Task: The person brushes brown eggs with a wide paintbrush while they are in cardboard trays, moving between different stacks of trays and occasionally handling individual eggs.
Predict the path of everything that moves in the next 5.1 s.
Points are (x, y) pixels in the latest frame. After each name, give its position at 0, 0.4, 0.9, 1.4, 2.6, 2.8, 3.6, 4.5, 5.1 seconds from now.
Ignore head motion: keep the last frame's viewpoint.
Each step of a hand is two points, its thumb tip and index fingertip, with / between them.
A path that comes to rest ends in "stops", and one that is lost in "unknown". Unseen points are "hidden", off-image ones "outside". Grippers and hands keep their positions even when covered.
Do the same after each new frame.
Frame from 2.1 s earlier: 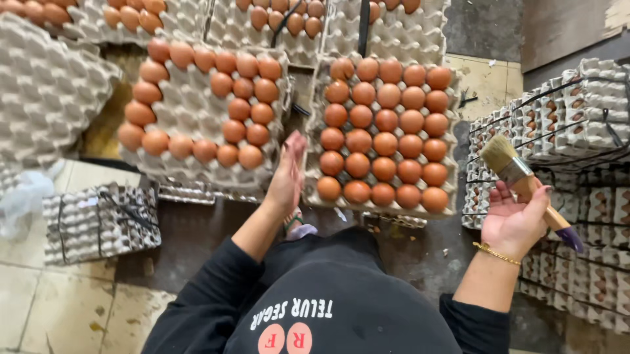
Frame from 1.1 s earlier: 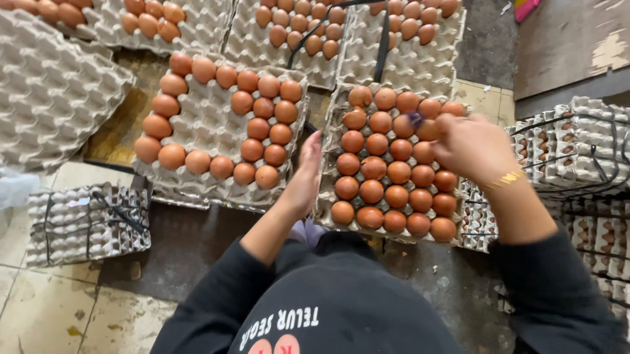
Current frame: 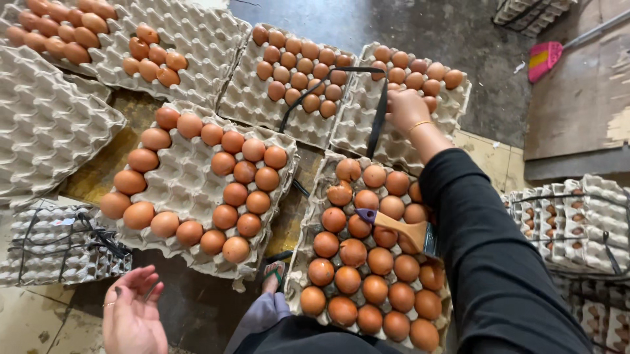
brown egg: hidden hidden hidden hidden (217, 170) (213, 172) (194, 177) stops
left hand: (122, 292)/(137, 279) (137, 278)/(158, 265) (117, 281)/(154, 265) (88, 283)/(137, 261) (137, 172)/(149, 162) (174, 189)/(166, 165) (135, 204)/(155, 180) (68, 265)/(76, 249) (45, 257)/(56, 243)
right hand: (387, 116)/(390, 109) (392, 97)/(395, 88) (410, 89)/(408, 84) (413, 83)/(424, 83) (216, 191)/(215, 164) (220, 202)/(225, 179) (326, 86)/(312, 76) (329, 91)/(326, 89) (307, 88)/(321, 80)

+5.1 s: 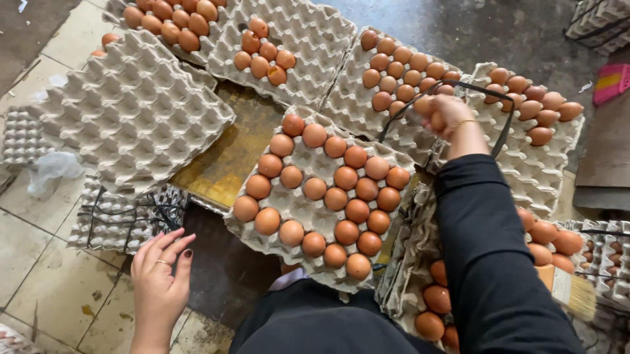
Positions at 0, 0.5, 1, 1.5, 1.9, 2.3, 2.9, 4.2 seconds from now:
brown egg: hidden hidden (337, 97) (302, 157) stops
left hand: (188, 258)/(194, 243) (170, 250)/(177, 236) (176, 232)/(184, 218) (198, 218)/(205, 204) (214, 212)/(221, 197) (253, 207)/(259, 186) (240, 202)/(254, 183) (241, 204)/(254, 185)
right hand: (423, 105)/(435, 97) (384, 111)/(392, 102) (342, 110)/(345, 100) (321, 175)/(317, 154) (287, 207)/(282, 193) (329, 141)/(314, 134) (385, 88)/(387, 82) (308, 224)/(318, 198)

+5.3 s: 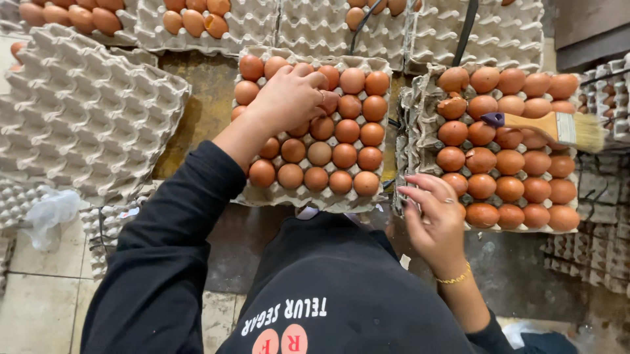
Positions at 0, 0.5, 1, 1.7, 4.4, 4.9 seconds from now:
left hand: (319, 114)/(328, 109) (327, 125)/(336, 93) (360, 188)/(354, 150) (89, 207)/(100, 206) outside unknown
right hand: (409, 206)/(400, 196) (485, 227)/(478, 220) (556, 249)/(550, 243) (509, 227)/(504, 222) (628, 235)/(619, 234) outside

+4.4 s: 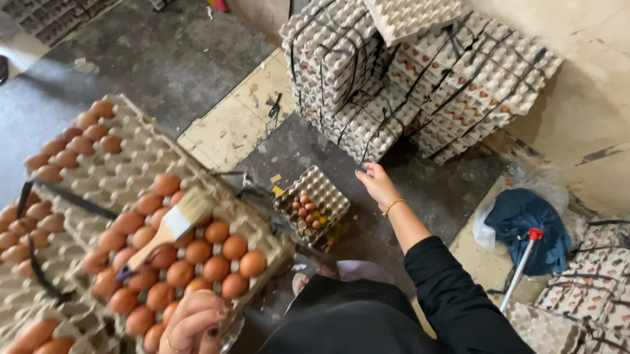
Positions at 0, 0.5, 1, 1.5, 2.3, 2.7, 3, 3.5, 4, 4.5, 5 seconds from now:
nested stack of empty cardboard egg trays: (413, 15) (413, 15) (409, 2) (388, 12) outside outside outside outside outside outside outside
right hand: (358, 177)/(365, 171) (390, 74)/(400, 91) (399, 24)/(385, 41) (422, 79)/(413, 74) outside outside outside outside unknown

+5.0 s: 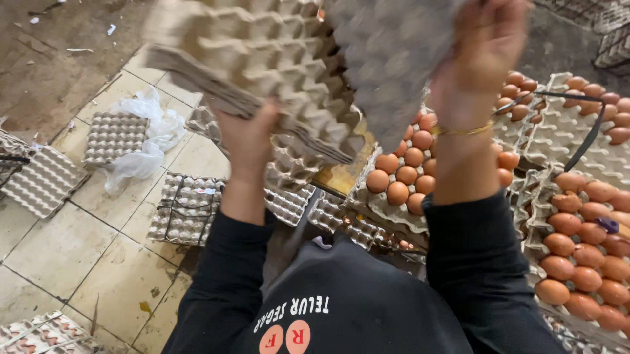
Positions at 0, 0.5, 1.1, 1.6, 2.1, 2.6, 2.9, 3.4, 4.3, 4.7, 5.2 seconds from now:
wide paintbrush with purple-tipped wooden handle: (614, 227) (614, 227) (614, 227) (614, 227) (614, 227) (614, 227) (614, 227) outside outside outside outside
nested stack of empty cardboard egg trays: (256, 74) (269, 74) (252, 83) (255, 92) (262, 86) stops
single empty cardboard egg tray: (394, 54) (352, 46) (473, 150) (442, 159) (452, 156) (451, 161) (454, 166) (465, 169) stops
stacked cardboard trays of brown eggs: (423, 172) (423, 172) (423, 172) (423, 172) (423, 172) (408, 222) (414, 222) (428, 239) stops
glossy brown egg: (557, 267) (557, 267) (557, 267) (557, 267) (557, 267) (557, 267) (557, 267) (557, 267) (569, 262) (586, 256) (570, 245)
left hand: (277, 104)/(231, 78) (313, 109)/(284, 71) (230, 114)/(227, 96) (228, 124)/(235, 131) (374, 145)/(366, 132) (375, 190)/(369, 166) (367, 192)/(368, 169) (578, 283)/(578, 262) (565, 276)/(560, 255) (584, 275)/(584, 246) (564, 252)/(561, 249)
right hand: (480, 8)/(488, 7) (381, 71)/(382, 81) (464, 248)/(463, 251) (482, 239)/(469, 241) (464, 240)/(490, 228) (495, 237)/(503, 221) (490, 262)/(512, 234) outside outside outside outside

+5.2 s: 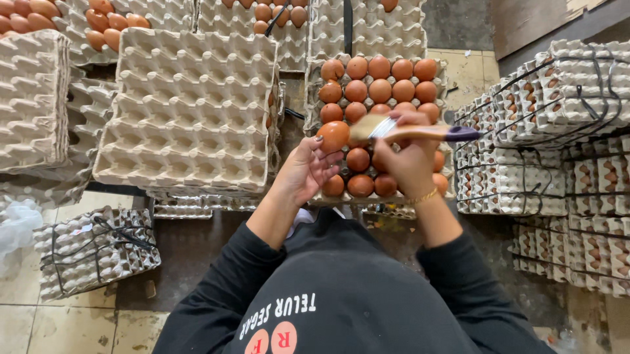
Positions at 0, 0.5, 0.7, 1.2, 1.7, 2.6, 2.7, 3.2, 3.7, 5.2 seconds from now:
wide paintbrush with purple-tipped wooden handle: (411, 131) (401, 155) (467, 115) (445, 111) (422, 99) (393, 154) (407, 125) (392, 107) (384, 154) (483, 180)
glossy brown egg: (333, 136) (332, 136) (332, 144) (337, 156) (337, 160) (320, 148) (320, 150) (325, 160) (313, 136) (241, 116)
left hand: (322, 145)/(331, 142) (326, 148)/(334, 146) (331, 151)/(336, 130) (349, 173)/(341, 128) (353, 186)/(324, 116) (303, 152)/(325, 136) (308, 159)/(323, 142) (331, 187)/(322, 134) (301, 133)/(309, 126) (337, 166)/(336, 138)
right hand: (378, 144)/(403, 131) (362, 163)/(393, 149) (428, 116)/(455, 114) (390, 127)/(415, 118) (371, 117)/(394, 110) (334, 169)/(372, 150) (370, 140)/(390, 125) (362, 126)/(373, 120) (345, 152)/(368, 148) (443, 173)/(472, 172)

